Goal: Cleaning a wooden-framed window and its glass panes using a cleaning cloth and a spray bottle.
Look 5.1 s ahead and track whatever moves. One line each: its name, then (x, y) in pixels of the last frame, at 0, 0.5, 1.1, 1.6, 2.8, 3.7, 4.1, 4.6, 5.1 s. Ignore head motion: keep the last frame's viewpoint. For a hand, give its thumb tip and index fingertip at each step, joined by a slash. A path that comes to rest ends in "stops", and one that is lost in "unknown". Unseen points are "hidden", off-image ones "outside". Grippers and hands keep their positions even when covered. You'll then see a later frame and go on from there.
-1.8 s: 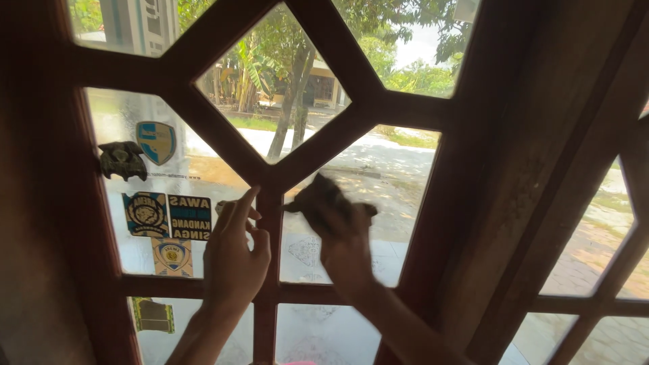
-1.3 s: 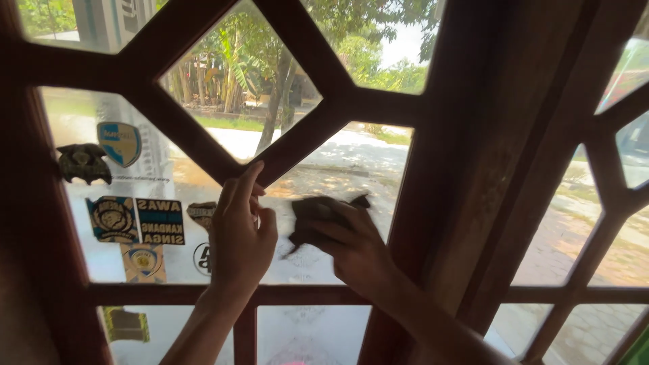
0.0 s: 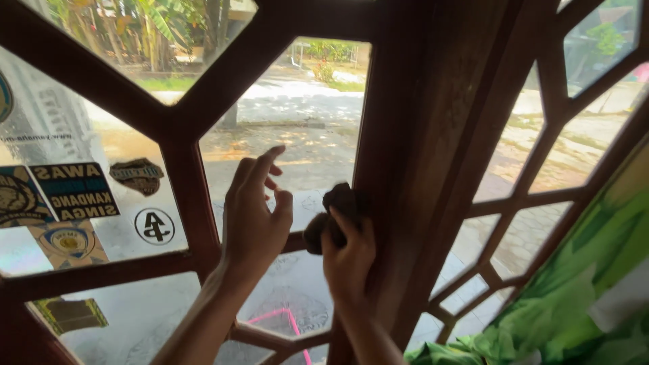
dark brown cleaning cloth: (335, 215) (333, 87) (272, 173) (257, 189) (363, 129) (344, 212) (220, 160) (87, 80) (57, 97)
left hand: (281, 193)/(283, 148) (218, 171)/(210, 118) (175, 185)/(167, 140) (185, 165)/(174, 118) (269, 134)/(264, 86) (215, 172)/(206, 130) (47, 168)/(14, 114) (13, 143)/outside (6, 130)/outside
right hand: (327, 229)/(335, 207) (316, 129)/(315, 88) (295, 215)/(269, 201) (288, 220)/(259, 206) (341, 161)/(353, 131) (337, 225)/(349, 203) (230, 194)/(227, 131) (97, 136)/(71, 73) (86, 156)/(46, 123)

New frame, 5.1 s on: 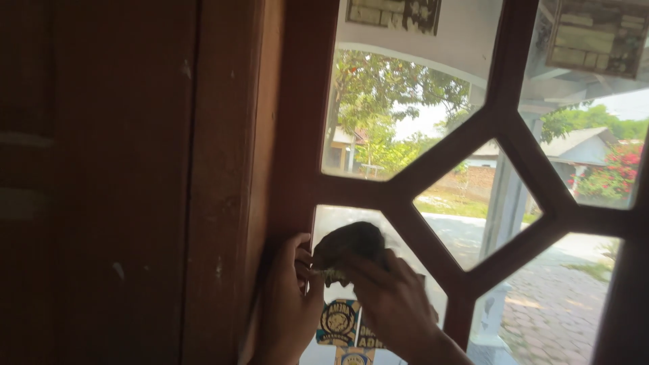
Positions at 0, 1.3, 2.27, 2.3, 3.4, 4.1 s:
dark brown cleaning cloth: (351, 246) outside outside outside outside outside
left hand: (318, 271)/(310, 235) outside outside outside outside outside
right hand: (362, 296)/(343, 267) outside outside outside outside outside

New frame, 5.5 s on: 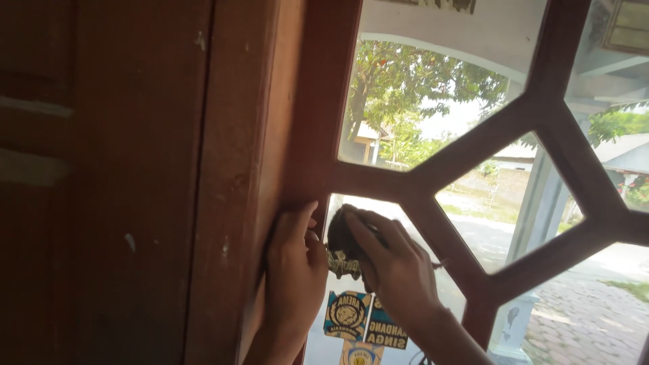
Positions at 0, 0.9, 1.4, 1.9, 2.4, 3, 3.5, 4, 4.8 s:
dark brown cleaning cloth: (350, 233) (338, 223) (337, 249) (352, 248) (371, 241) (380, 222) (386, 222) (381, 226) (377, 275)
left hand: (310, 238)/(314, 201) (307, 225)/(303, 175) (290, 228)/(292, 173) (294, 232)/(293, 176) (294, 236)/(296, 181) (299, 243)/(295, 180) (305, 249)/(298, 184) (312, 254)/(303, 179) (316, 268)/(301, 188)
right hand: (360, 260)/(350, 215) (350, 237)/(335, 203) (349, 272)/(324, 233) (356, 266)/(337, 231) (375, 268)/(357, 230) (386, 237)/(375, 199) (387, 236)/(385, 201) (385, 248)/(381, 202) (387, 300)/(366, 251)

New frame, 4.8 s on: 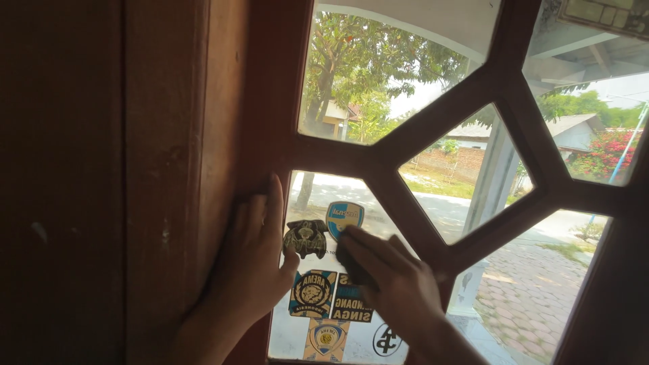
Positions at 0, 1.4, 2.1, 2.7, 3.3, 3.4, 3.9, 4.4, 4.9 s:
dark brown cleaning cloth: (353, 260) (302, 292) (301, 256) (286, 300) (291, 364) (303, 362) (323, 358) outside (318, 347)
left hand: (292, 257)/(273, 176) (262, 237)/(265, 175) (255, 255)/(256, 185) (253, 277)/(257, 216) (250, 327)/(248, 273) (248, 332)/(246, 275) (243, 350)/(241, 291) (247, 359)/(246, 301) (249, 359)/(249, 302)
right hand: (363, 283)/(342, 237) (296, 287)/(285, 264) (294, 276)/(284, 246) (291, 304)/(276, 278) outside/(276, 353) outside/(286, 361) outside/(303, 356) outside (322, 355)/(307, 332)

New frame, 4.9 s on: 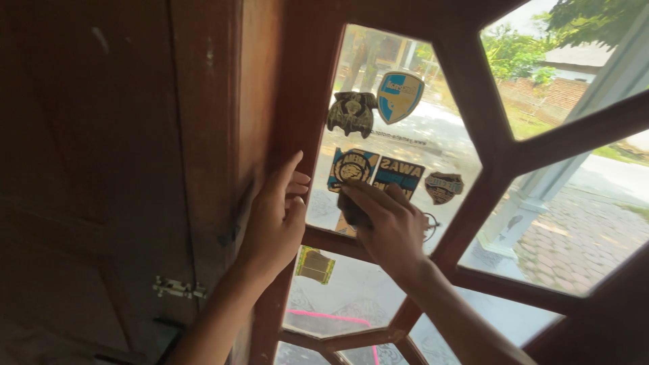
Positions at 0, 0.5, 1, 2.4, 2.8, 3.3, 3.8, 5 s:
dark brown cleaning cloth: (355, 209) (389, 216) (415, 214) (442, 151) (432, 146) (429, 106) (434, 100) (480, 157)
left hand: (297, 200)/(301, 156) (321, 197)/(325, 154) (353, 197)/(359, 154) (348, 119)/(356, 69) (353, 97)/(361, 46) (400, 96)/(405, 71) (445, 135)/(433, 80) (467, 176)/(484, 132)
right hand: (357, 216)/(347, 194) (377, 220)/(377, 202) (409, 222)/(407, 199) (440, 152)/(445, 119) (433, 156)/(427, 123) (423, 117)/(433, 72) (434, 173)/(468, 97) (535, 196)/(537, 155)

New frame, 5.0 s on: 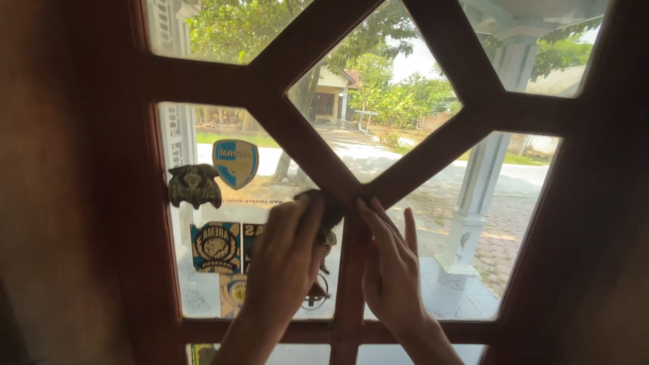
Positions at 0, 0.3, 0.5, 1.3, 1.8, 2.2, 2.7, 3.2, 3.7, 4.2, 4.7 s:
dark brown cleaning cloth: (319, 218) (322, 223) (326, 246) (324, 229) (307, 290) (274, 317) (277, 317) (290, 253) (277, 218) (284, 208) (220, 167)
left hand: (317, 238)/(312, 195) (329, 249)/(328, 206) (321, 259)/(325, 222) (324, 250)/(325, 215) (309, 309)/(325, 288) (302, 320)/(316, 307) (307, 329)/(319, 316) (316, 271)/(330, 243) (280, 211)/(294, 193) (295, 213)/(290, 192) (225, 169)/(208, 134)
right hand: (379, 244)/(364, 207) (353, 255)/(350, 216) (354, 275)/(357, 234) (351, 305)/(358, 266) (357, 303)/(359, 273) (365, 304)/(366, 280) (375, 314)/(377, 285) (369, 204)/(368, 168) (379, 173)/(378, 140) (339, 157)/(336, 127) (336, 155)/(340, 127)

